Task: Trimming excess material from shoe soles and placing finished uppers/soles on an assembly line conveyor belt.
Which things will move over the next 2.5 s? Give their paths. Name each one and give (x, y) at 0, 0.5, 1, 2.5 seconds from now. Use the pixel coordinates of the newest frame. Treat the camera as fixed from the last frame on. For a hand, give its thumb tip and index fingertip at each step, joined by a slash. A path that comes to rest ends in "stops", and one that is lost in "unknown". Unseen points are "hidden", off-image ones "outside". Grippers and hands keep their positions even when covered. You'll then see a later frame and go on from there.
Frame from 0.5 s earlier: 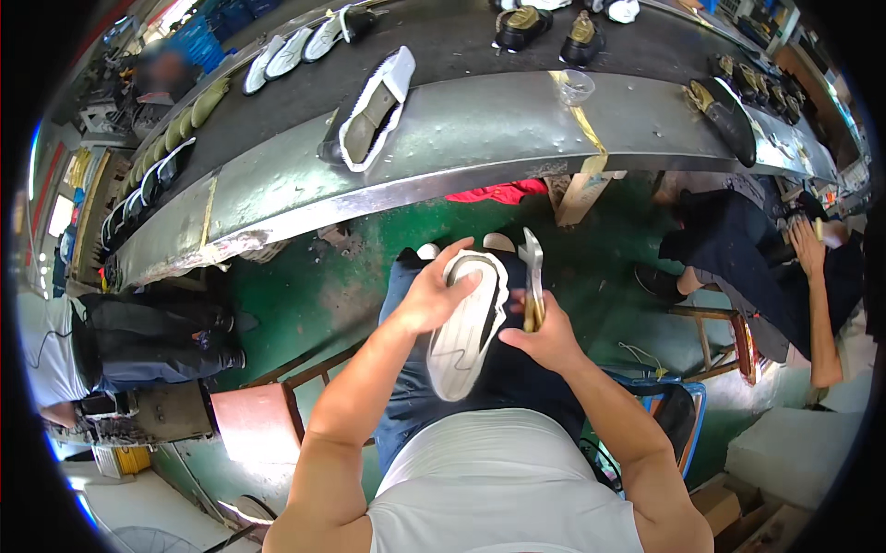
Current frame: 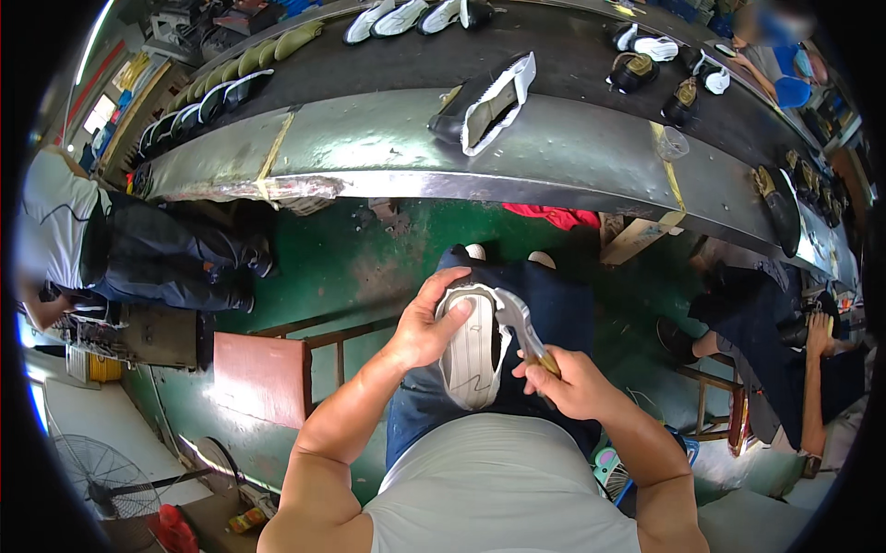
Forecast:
shoe with white sole: (471, 346) (467, 347) (464, 340) (534, 344)
metal pliers with yellowish handle: (526, 333) (500, 323) (494, 312) (574, 373)
left hand: (467, 307)/(467, 276) (461, 300)/(460, 275) (450, 282)/(452, 268) (511, 377)/(510, 326)
right hand: (527, 371)/(526, 365) (504, 344)/(511, 334) (510, 341)/(517, 336) (581, 403)/(584, 392)

